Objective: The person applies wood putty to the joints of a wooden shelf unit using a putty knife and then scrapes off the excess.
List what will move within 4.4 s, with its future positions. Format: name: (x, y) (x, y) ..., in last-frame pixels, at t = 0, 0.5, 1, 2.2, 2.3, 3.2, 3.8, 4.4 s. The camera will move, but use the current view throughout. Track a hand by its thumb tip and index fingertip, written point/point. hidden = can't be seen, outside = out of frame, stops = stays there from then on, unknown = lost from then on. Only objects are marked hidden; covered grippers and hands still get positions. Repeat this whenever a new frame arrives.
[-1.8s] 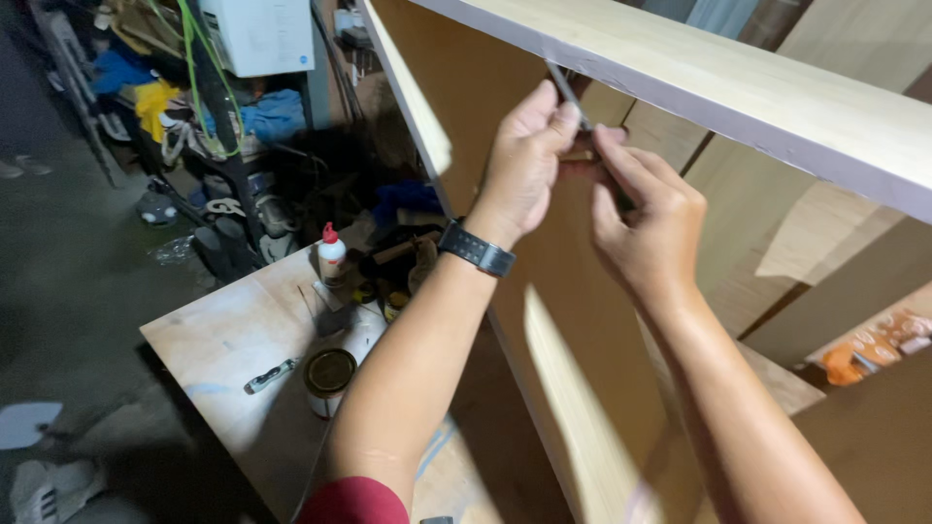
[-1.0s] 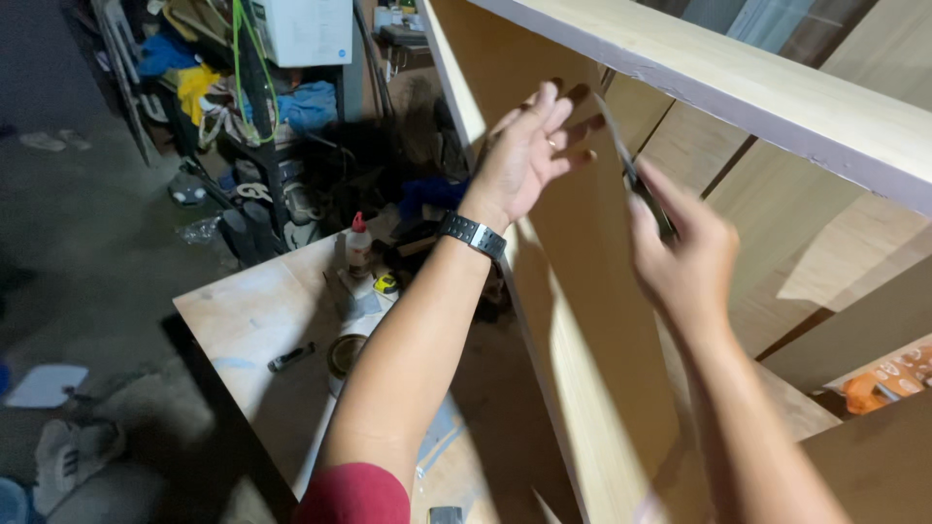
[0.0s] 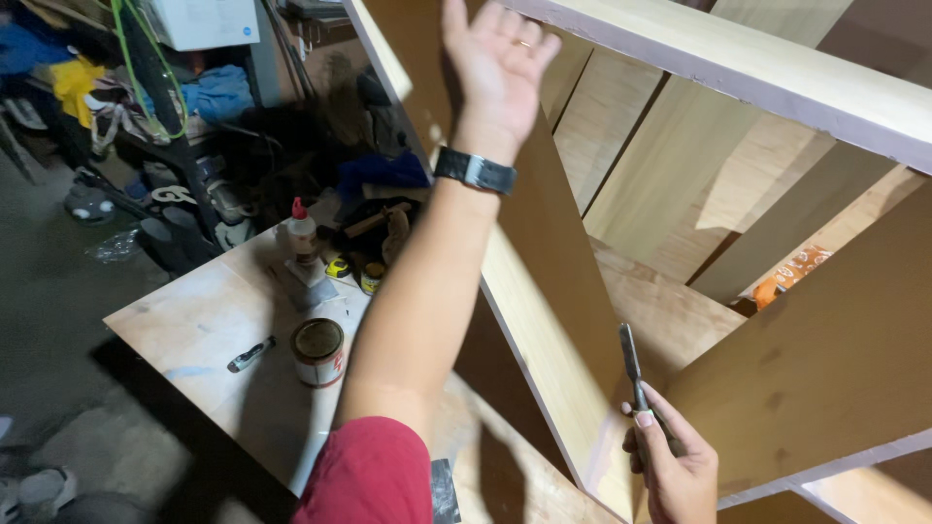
chisel with green and black handle: (641, 402) (615, 399) (669, 284) (568, 95) (573, 99) (563, 93) (553, 91) (551, 85)
left hand: outside/(489, 30) (446, 18)/(497, 31) (461, 4)/(499, 16) (579, 68)/(567, 39) (584, 69)/(572, 41) (565, 74)/(549, 36) (552, 69)/(536, 28) (555, 65)/(546, 34)
right hand: (644, 423)/(647, 393) (619, 420)/(619, 390) (666, 320)/(673, 273) (579, 135)/(573, 100) (585, 139)/(582, 104) (571, 134)/(571, 101) (561, 126)/(559, 95) (560, 127)/(557, 93)

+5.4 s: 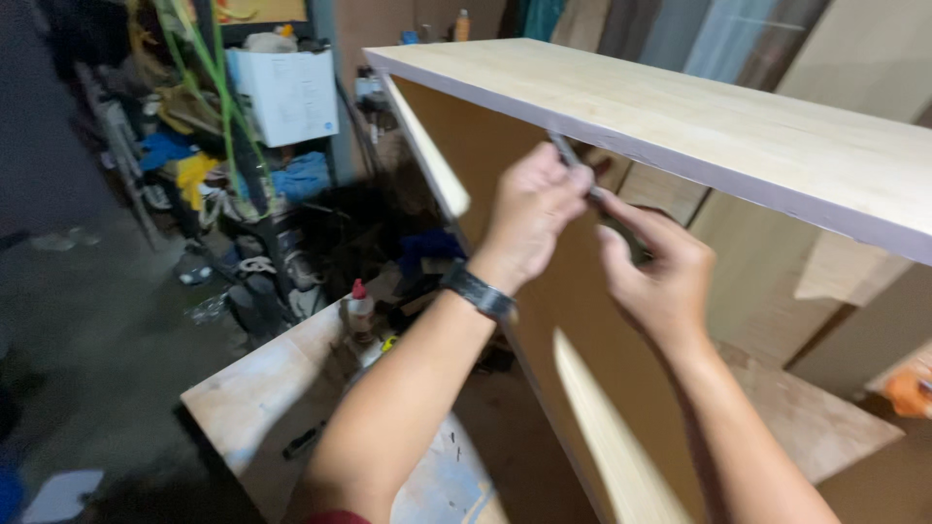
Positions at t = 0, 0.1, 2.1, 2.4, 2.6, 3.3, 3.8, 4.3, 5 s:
chisel with green and black handle: (594, 192) (580, 186) (641, 354) (635, 361) (620, 368) (703, 281) (670, 239) (703, 259) (693, 250)
left hand: (601, 165)/(593, 140) (586, 165)/(558, 132) unknown
right hand: (607, 238)/(602, 207) (596, 233)/(591, 201) (642, 401)/(643, 370) (641, 399)/(640, 370) (624, 404)/(627, 375) (708, 330)/(712, 291) (687, 279)/(687, 243) (719, 298)/(717, 267) (704, 290)/(703, 261)

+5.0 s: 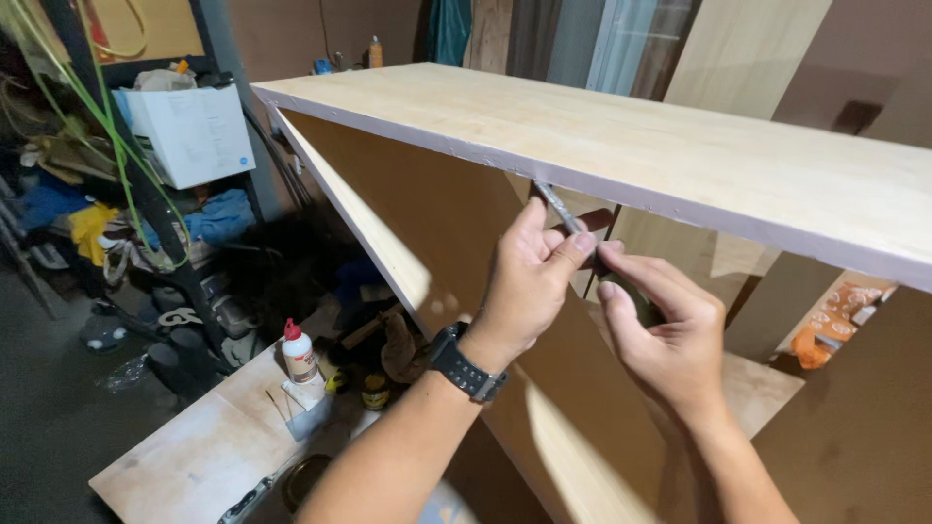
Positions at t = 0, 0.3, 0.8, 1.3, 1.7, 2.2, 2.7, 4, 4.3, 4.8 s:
chisel with green and black handle: (594, 252) (596, 256) (563, 243) (537, 233) (518, 226) (517, 223) (498, 242) outside outside outside
left hand: (597, 238)/(561, 182) (593, 234)/(567, 185) (561, 225)/(532, 178) (538, 213)/(517, 171) (523, 206)/(493, 159) (518, 203)/(488, 156) (485, 226)/(466, 197) outside outside outside
right hand: (606, 287)/(599, 261) (608, 283)/(600, 256) (579, 273)/(570, 246) (550, 261)/(539, 236) (534, 257)/(522, 231) (531, 256)/(521, 229) (508, 273)/(502, 245) outside outside outside

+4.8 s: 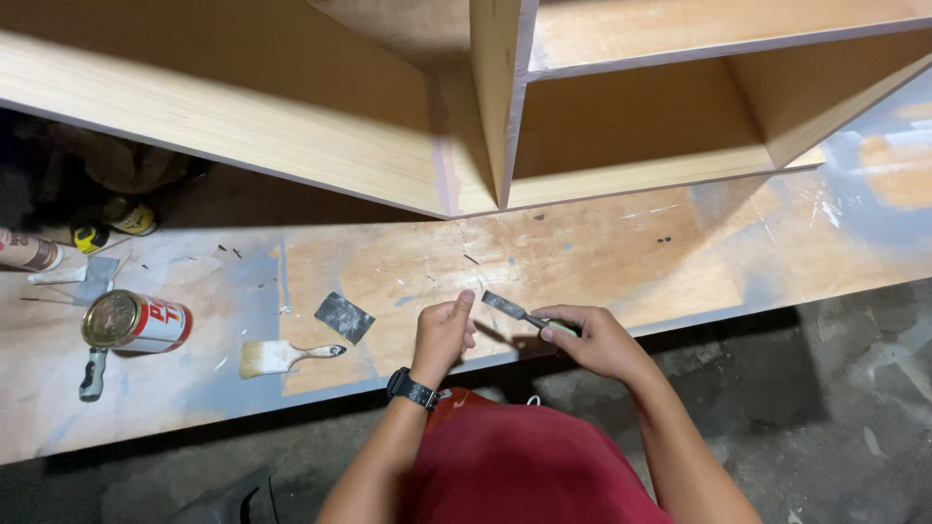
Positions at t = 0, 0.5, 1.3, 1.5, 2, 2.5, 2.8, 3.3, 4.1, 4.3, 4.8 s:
chisel with green and black handle: (532, 320) (541, 330) (552, 325) (548, 300) (546, 127) (537, 10) outside outside outside outside outside
left hand: (471, 299)/(477, 336) (508, 325)/(491, 301) (473, 298)/(486, 304) (485, 281)/(499, 294) (524, 139)/(534, 112) outside/(520, 25) outside outside outside outside outside
right hand: (546, 337)/(531, 321) (558, 352)/(544, 336) (569, 329)/(547, 326) (569, 309)/(546, 303) (523, 169)/(548, 132) (525, 72)/outside (535, 23)/outside outside outside outside outside

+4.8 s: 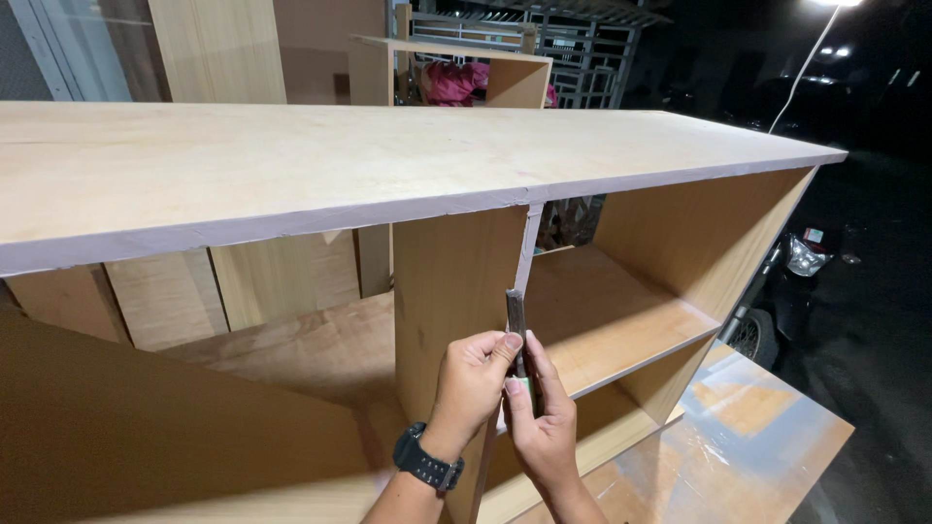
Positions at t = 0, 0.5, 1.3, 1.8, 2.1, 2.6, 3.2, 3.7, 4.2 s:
chisel with green and black handle: (520, 361) (522, 350) (529, 352) (526, 341) (532, 319) (531, 316) (530, 296) (529, 286) (527, 281)
left hand: (519, 346)/(512, 381) (520, 335)/(511, 372) (526, 335)/(514, 380) (524, 324)/(515, 367) (529, 304)/(519, 349) (529, 296)/(517, 343) (527, 277)/(535, 305) (527, 265)/(534, 300) (527, 260)/(532, 297)
right hand: (516, 392)/(530, 347) (517, 380)/(533, 335) (524, 383)/(537, 336) (521, 372)/(537, 324) (526, 354)/(544, 304) (528, 348)/(545, 297) (531, 330)/(548, 281) (531, 327)/(548, 279) (531, 320)/(549, 274)

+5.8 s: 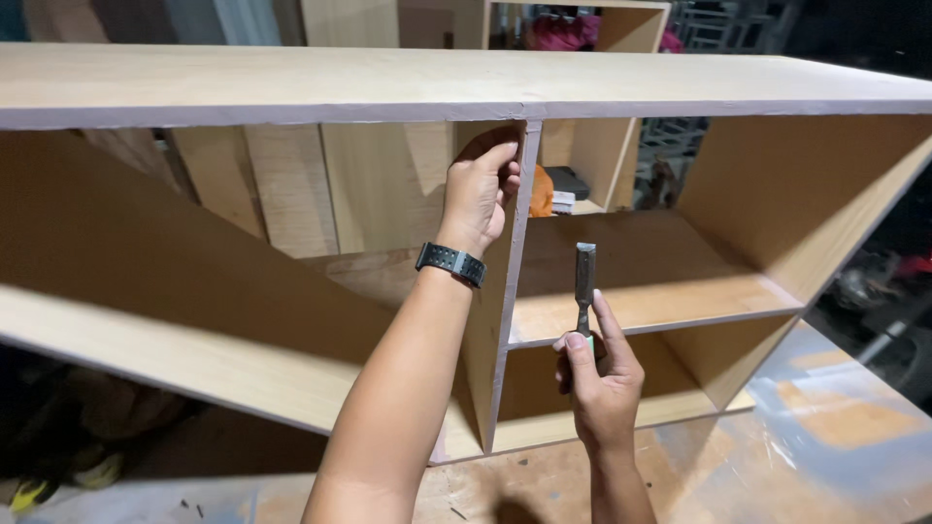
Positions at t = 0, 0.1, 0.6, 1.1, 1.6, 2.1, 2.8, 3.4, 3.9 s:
chisel with green and black handle: (584, 317) (588, 329) (651, 382) (605, 434) (602, 440) (592, 410) (526, 225) stops
left hand: (517, 145)/(516, 135) (515, 152)/(514, 130) (549, 376)/(556, 370) outside outside outside (524, 199)/(506, 171) stops
right hand: (574, 344)/(597, 300) (586, 358)/(601, 313) (655, 412)/(656, 361) (615, 462)/(605, 411) (613, 466)/(596, 423) (600, 431)/(590, 407) (530, 253)/(540, 218) (529, 257)/(536, 224) (528, 256)/(533, 224)

